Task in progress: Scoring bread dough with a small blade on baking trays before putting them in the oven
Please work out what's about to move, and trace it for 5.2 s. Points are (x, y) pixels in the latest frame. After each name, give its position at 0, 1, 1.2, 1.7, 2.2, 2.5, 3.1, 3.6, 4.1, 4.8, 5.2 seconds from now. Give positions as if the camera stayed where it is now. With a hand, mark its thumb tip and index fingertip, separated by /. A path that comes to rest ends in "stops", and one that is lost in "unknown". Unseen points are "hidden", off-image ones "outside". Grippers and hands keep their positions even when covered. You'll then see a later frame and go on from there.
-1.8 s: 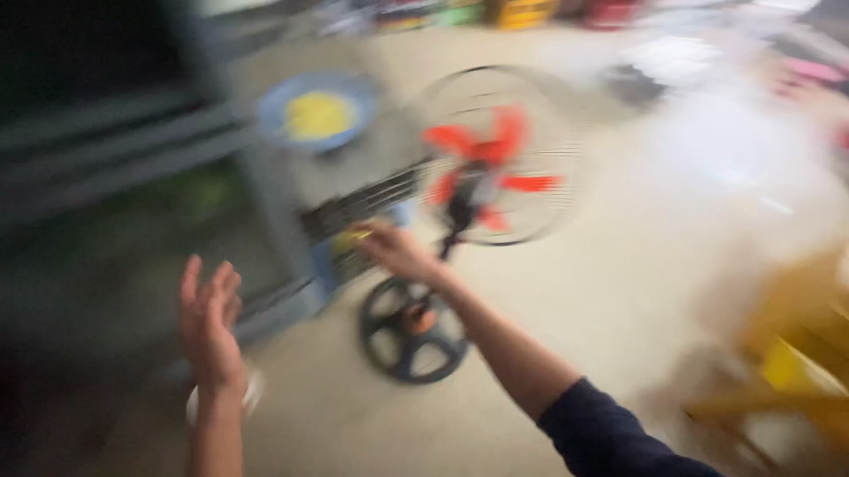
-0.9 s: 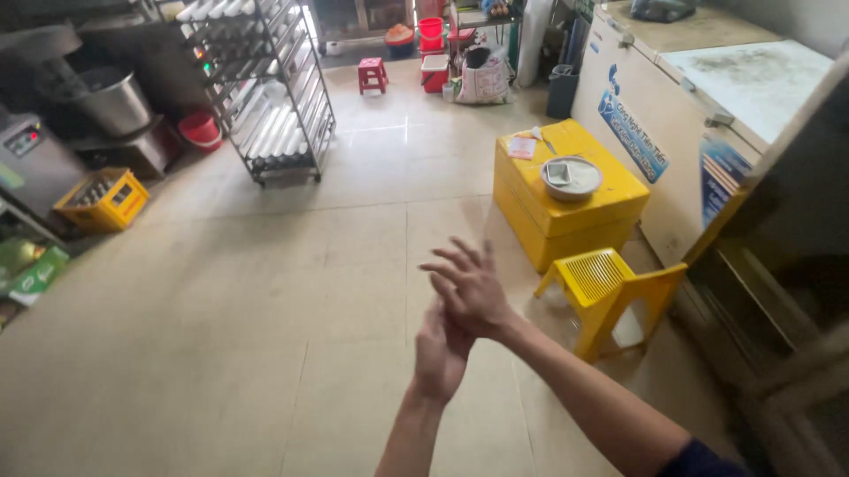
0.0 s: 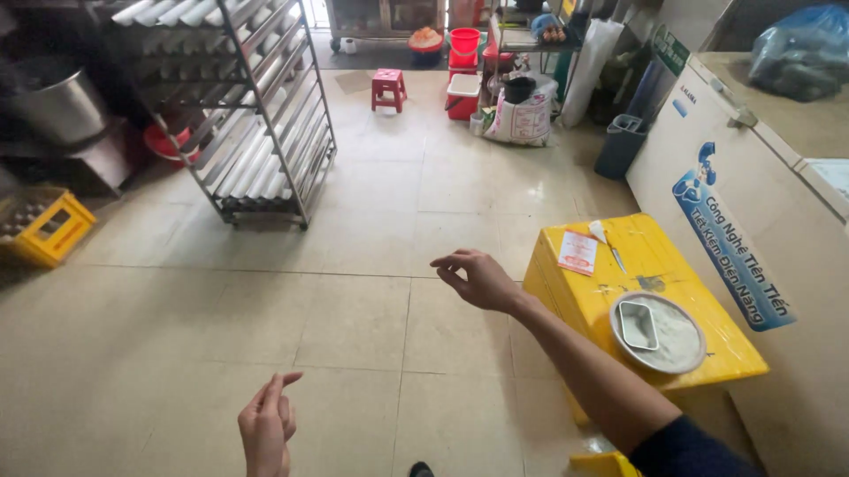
left hand: (278, 376)/(301, 373) (360, 92)/(362, 92) (340, 59)/(335, 58) outside outside outside outside outside outside outside outside
right hand: (441, 271)/(431, 268) (419, 54)/(414, 55) (423, 22)/(419, 24) (412, 1)/(410, 1) outside outside outside outside outside outside outside

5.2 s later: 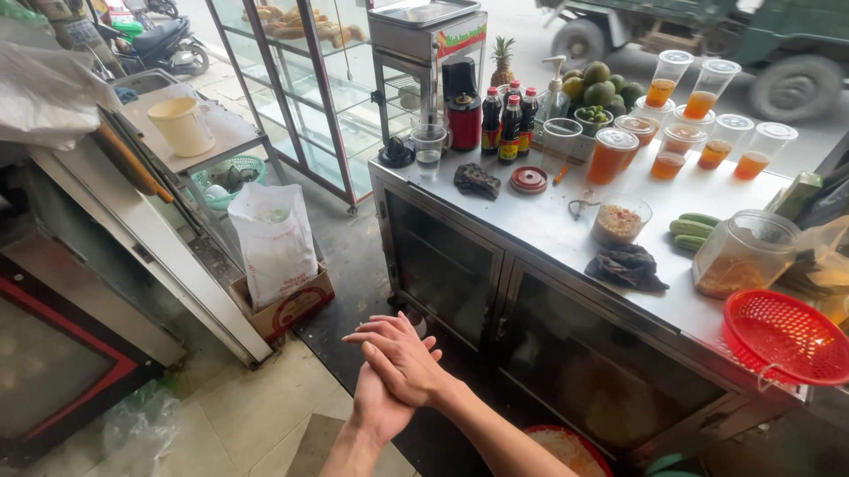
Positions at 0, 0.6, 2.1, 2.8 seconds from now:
left hand: (383, 336)/(403, 315) (364, 329)/(399, 324) outside unknown
right hand: (365, 351)/(339, 347) (357, 320)/(347, 326) outside outside

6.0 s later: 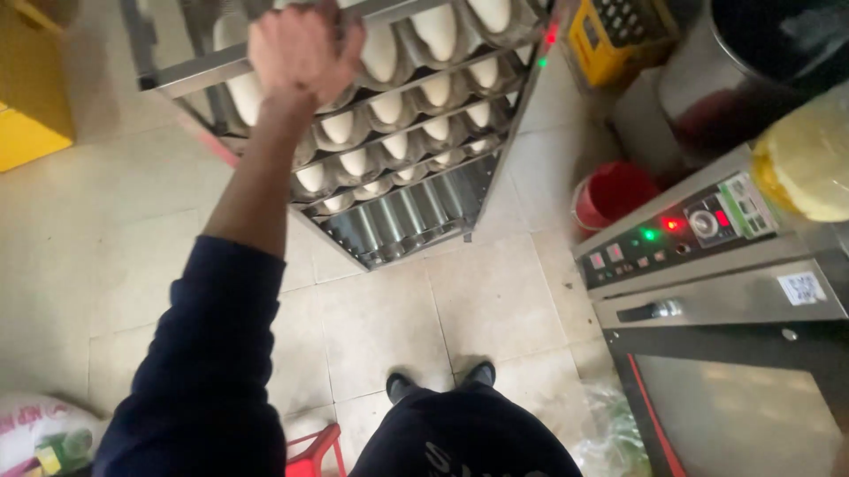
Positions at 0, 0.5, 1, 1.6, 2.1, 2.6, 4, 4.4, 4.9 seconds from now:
metal wheeled tray rack: (365, 119) (421, 117) stops
perforated baking tray with ten dough loaves: (358, 33) (358, 33) hidden hidden hidden hidden (392, 118) (450, 262) (466, 284)
small scoring blade with thin curved handle: hidden (458, 67) (95, 321) outside outside hidden (496, 187) (434, 299) (301, 261)
left hand: (364, 17)/(322, 56) (335, 54)/(346, 27) (114, 344)/(132, 311) outside outside outside (430, 246)/(416, 234) (505, 430)/(492, 395) (526, 472)/(526, 442)

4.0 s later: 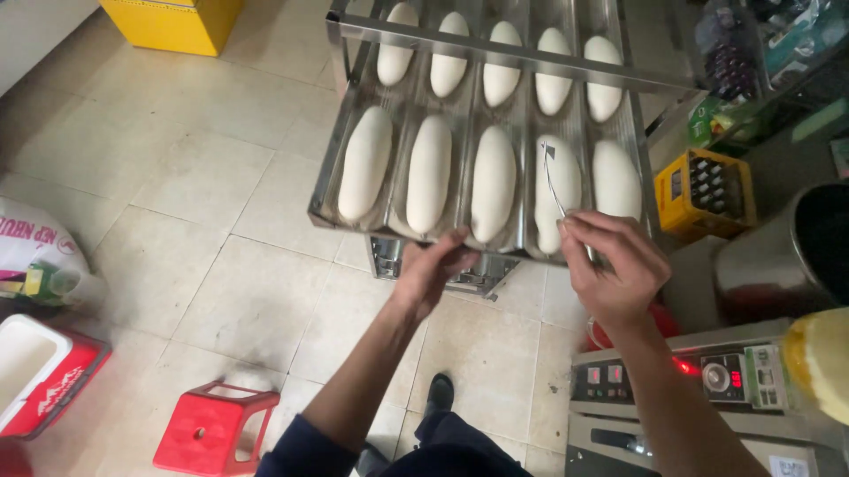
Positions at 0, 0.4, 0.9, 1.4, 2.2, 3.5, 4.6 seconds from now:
perforated baking tray with ten dough loaves: (494, 119) (479, 247) (481, 272) (486, 273) (480, 274) (459, 279) (448, 269)
small scoring blade with thin curved handle: (553, 188) (468, 232) (376, 173) (368, 174) (431, 177) (525, 242) (601, 211)
left hand: (470, 229)/(460, 223) (451, 413)/(454, 385) (452, 458)/(462, 442) (457, 457)/(466, 443) (454, 456)/(464, 438) (417, 451)/(431, 447) (386, 439)/(399, 435)
right hand: (562, 220)/(563, 225) (479, 263)/(482, 267) (382, 191)/(382, 194) (374, 194)/(373, 200) (436, 195)/(435, 199) (529, 273)/(532, 270) (602, 232)/(605, 231)

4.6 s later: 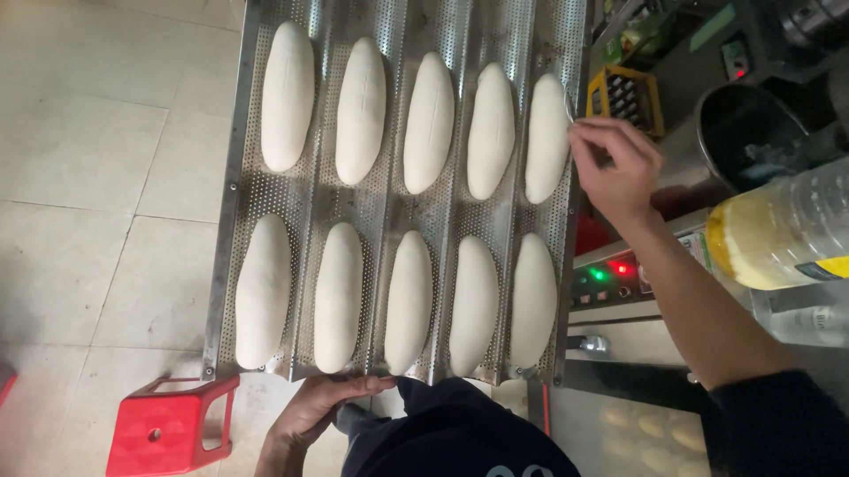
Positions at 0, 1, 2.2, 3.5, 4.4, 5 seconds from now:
perforated baking tray with ten dough loaves: (414, 199) (441, 96) (434, 106) (426, 123) (414, 130) (401, 133)
small scoring blade with thin curved handle: (569, 109) (365, 189) (376, 164) (496, 252) (572, 210) (571, 332)
left hand: (377, 384)/(389, 378) (450, 268)/(456, 265) (454, 282)/(457, 269) (414, 290)/(422, 283) (389, 301)/(396, 296) (382, 302)/(389, 298)
right hand: (572, 131)/(575, 131) (380, 213)/(384, 224) (389, 180)/(384, 189) (507, 289)/(508, 288) (578, 248)/(583, 244) (580, 371)/(586, 372)

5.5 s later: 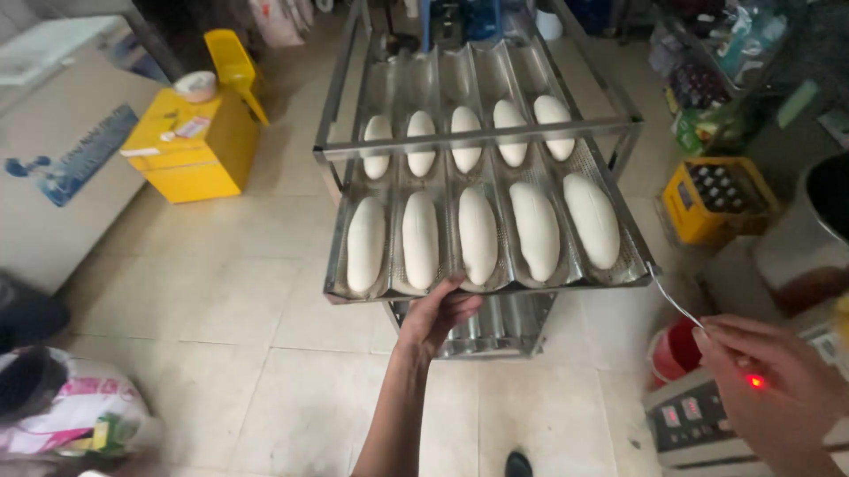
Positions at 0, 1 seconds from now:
perforated baking tray with ten dough loaves: (475, 172) (470, 109)
small scoring blade with thin curved handle: (677, 303) (613, 252)
left hand: (461, 279)/(468, 278) (451, 206)/(454, 221)
right hand: (703, 329)/(709, 320) (628, 267)/(629, 267)

